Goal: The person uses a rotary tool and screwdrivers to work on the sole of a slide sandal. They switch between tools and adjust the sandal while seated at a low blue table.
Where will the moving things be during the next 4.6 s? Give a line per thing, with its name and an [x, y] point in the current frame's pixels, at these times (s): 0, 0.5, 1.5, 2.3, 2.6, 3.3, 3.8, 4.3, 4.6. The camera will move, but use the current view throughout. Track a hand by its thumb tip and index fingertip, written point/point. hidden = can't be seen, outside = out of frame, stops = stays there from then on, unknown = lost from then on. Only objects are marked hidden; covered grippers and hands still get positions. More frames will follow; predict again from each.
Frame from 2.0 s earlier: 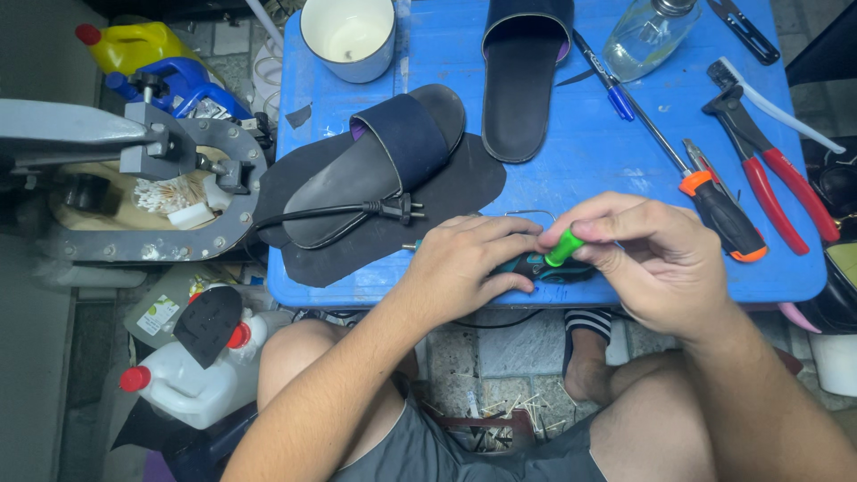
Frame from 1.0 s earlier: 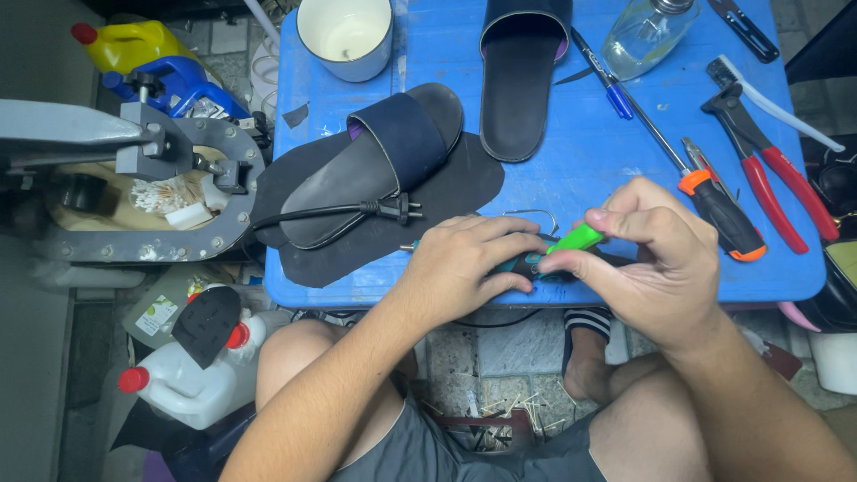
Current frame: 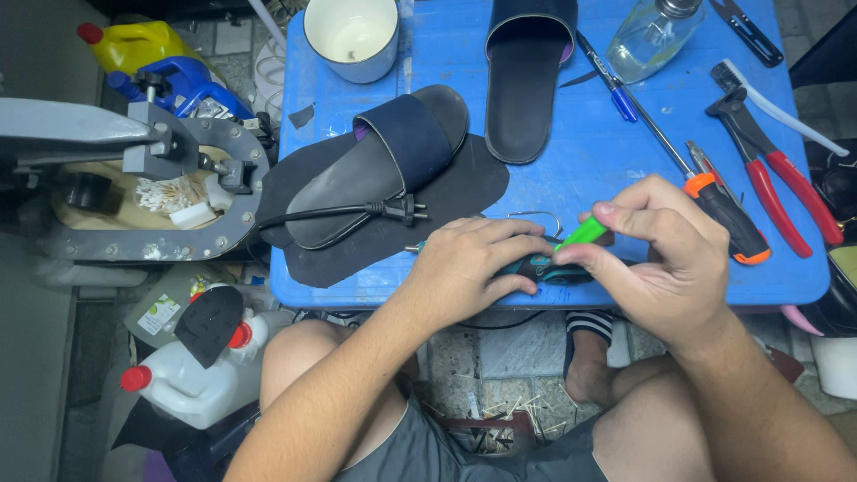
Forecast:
green-handled screwdriver: [578, 237] [563, 238] [566, 272] [596, 226] [589, 229] [580, 220] [611, 218] [626, 240] [656, 258]
left hand: [537, 295]/[546, 252] [531, 294]/[537, 247] [531, 298]/[527, 229] [490, 309]/[488, 244] [492, 314]/[482, 236] [510, 320]/[512, 239] [529, 312]/[519, 245] [531, 312]/[520, 246] [533, 312]/[507, 239]
right hand: [568, 240]/[596, 212] [545, 254]/[583, 213] [566, 273]/[580, 247] [561, 245]/[574, 232] [571, 246]/[570, 235] [567, 243]/[576, 230] [588, 235]/[599, 218] [590, 248]/[588, 230] [604, 265]/[609, 246]

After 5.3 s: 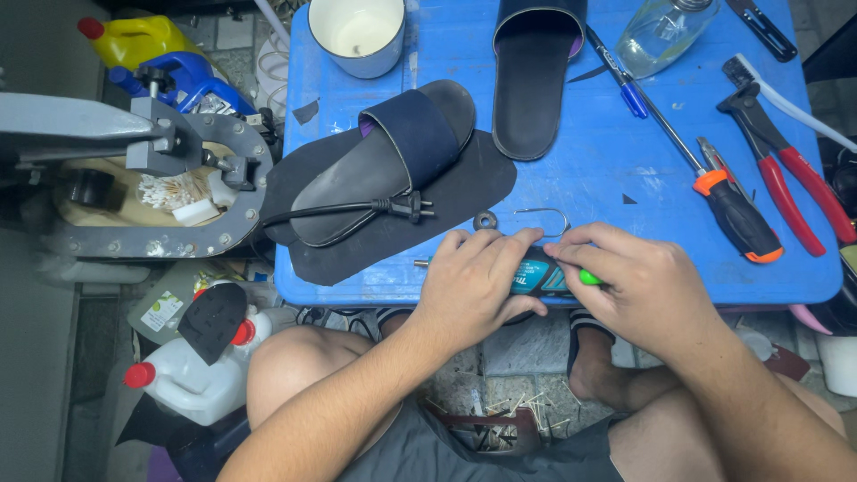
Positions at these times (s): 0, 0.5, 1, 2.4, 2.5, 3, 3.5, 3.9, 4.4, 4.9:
green-handled screwdriver: [589, 277] [659, 204] [666, 204] [610, 250] [606, 253] [574, 250] [579, 252] [578, 254] [583, 246] [597, 237]
left hand: [548, 317]/[534, 227] [522, 308]/[516, 238] [536, 310]/[549, 247] [534, 307]/[545, 249] [533, 305]/[543, 247] [533, 304]/[544, 244] [529, 306]/[546, 242] stops
right hand: [565, 268]/[553, 251] [632, 214]/[623, 170] [665, 207]/[678, 164] [604, 257]/[606, 224] [597, 264]/[600, 226] [580, 270]/[594, 242] [585, 271]/[590, 244] [586, 268]/[600, 244] [595, 263]/[598, 238] [599, 244]/[628, 214]

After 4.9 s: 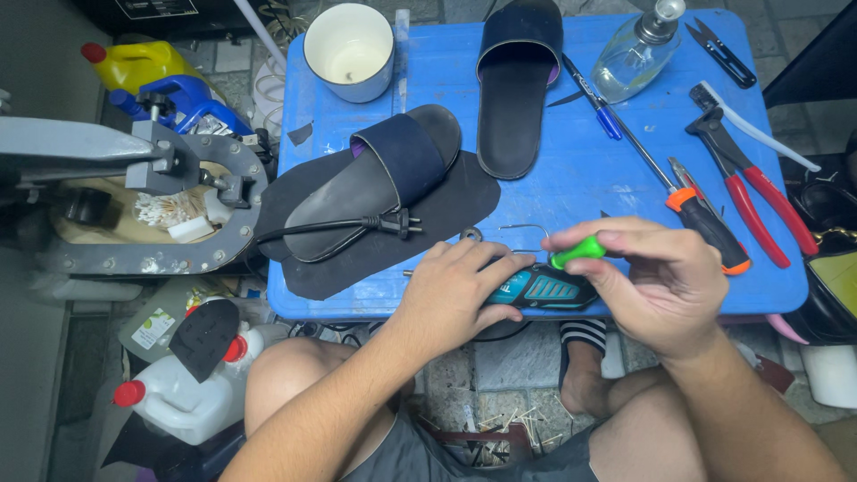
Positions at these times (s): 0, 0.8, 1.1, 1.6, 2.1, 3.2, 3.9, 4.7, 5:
green-handled screwdriver: [576, 252] [555, 255] [578, 254] [578, 250] [569, 249] [553, 263] [560, 254] [552, 250] [565, 246]
right hand: [578, 258]/[602, 230] [566, 271]/[569, 246] [567, 261]/[595, 225] [552, 259]/[584, 226] [551, 255]/[574, 220] [571, 266]/[560, 252] [546, 264]/[564, 239] [570, 251]/[557, 236] [570, 257]/[585, 225]

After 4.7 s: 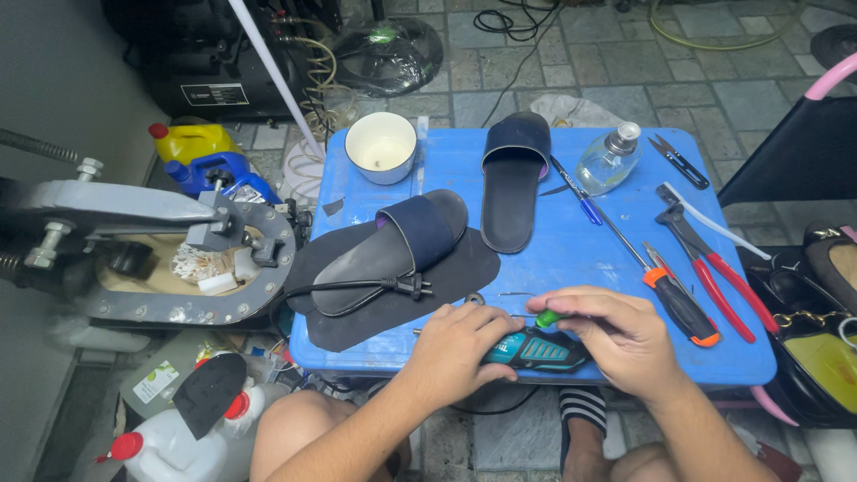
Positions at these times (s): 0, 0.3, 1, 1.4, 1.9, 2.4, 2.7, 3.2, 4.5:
green-handled screwdriver: [546, 319] [558, 315] [549, 316] [557, 320] [547, 315] [553, 318] [547, 317] [553, 321] [606, 358]
teal and black Makita rotary tool: [512, 348] [512, 347] [511, 348] [512, 348] [515, 347] [512, 344] [512, 346] [514, 345] [537, 355]
left hand: [514, 385]/[519, 323] [513, 383]/[518, 324] [515, 384]/[518, 323] [514, 383]/[520, 323] [515, 383]/[521, 324] [515, 379]/[515, 322] [515, 380]/[514, 321] [518, 380]/[516, 317] [528, 297]/[528, 286]
right hand: [562, 320]/[550, 305] [563, 326]/[574, 298] [550, 324]/[559, 303] [544, 324]/[567, 304] [547, 323]/[557, 300] [552, 325]/[556, 306] [545, 317]/[554, 297] [547, 326]/[546, 309] [565, 391]/[575, 332]

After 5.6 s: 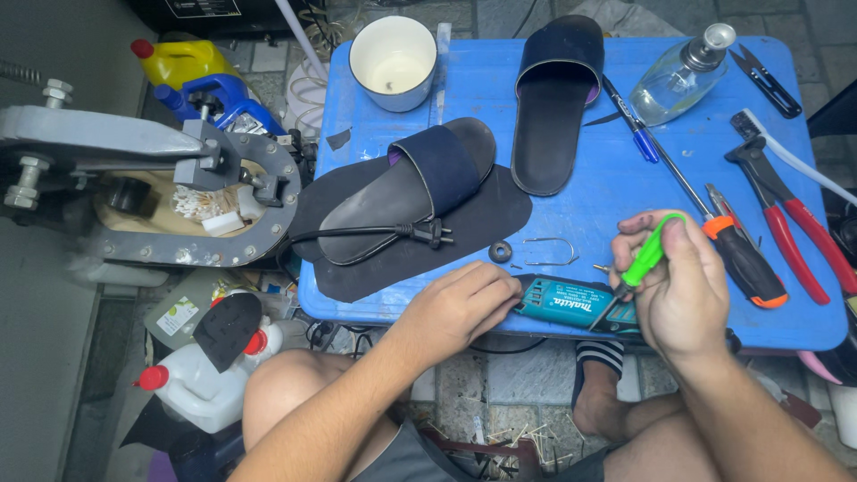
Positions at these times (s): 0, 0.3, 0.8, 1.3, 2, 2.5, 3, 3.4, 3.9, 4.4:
green-handled screwdriver: [640, 264] [609, 256] [589, 278] [577, 284] [577, 283] [576, 287] [571, 284] [568, 286] [556, 293] [540, 294]
left hand: [515, 307]/[516, 292] [506, 317]/[513, 304] [513, 311]/[508, 282] [513, 309]/[511, 280] [518, 321]/[531, 269] [513, 320]/[537, 268] [510, 318]/[527, 267] [507, 305]/[505, 294] [510, 313]/[508, 291] [514, 311]/[517, 278]
right hand: [681, 221]/[634, 226] [622, 254]/[613, 232] [574, 292]/[584, 255] [565, 298]/[565, 243] [566, 297]/[567, 240] [563, 300]/[565, 243] [559, 299]/[561, 236] [560, 302]/[565, 236] [551, 306]/[558, 255] [550, 311]/[549, 280]

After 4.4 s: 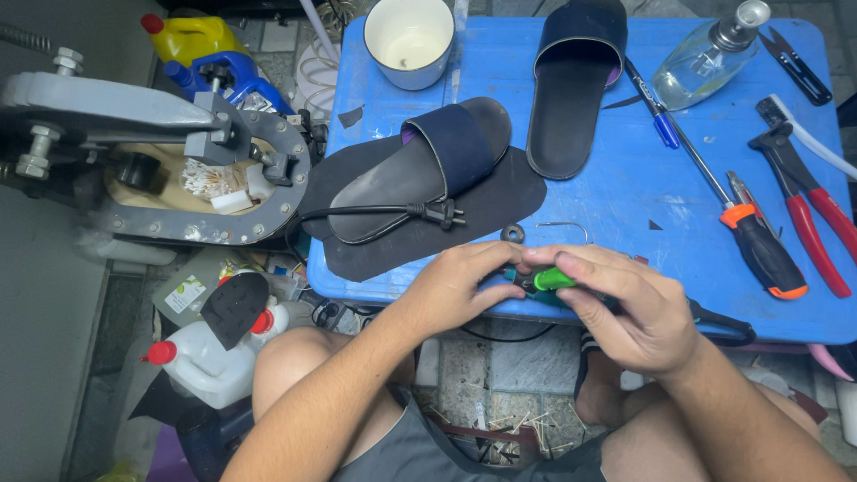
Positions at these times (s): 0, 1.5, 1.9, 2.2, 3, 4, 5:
green-handled screwdriver: [552, 278] [544, 272] [559, 264] [543, 261] [550, 263] [556, 261] [550, 251]
right hand: [561, 297]/[563, 264] [540, 282]/[548, 255] [551, 277]/[573, 246] [554, 284]/[562, 256] [545, 277]/[555, 238] [531, 275]/[549, 226] [547, 269]/[571, 231]

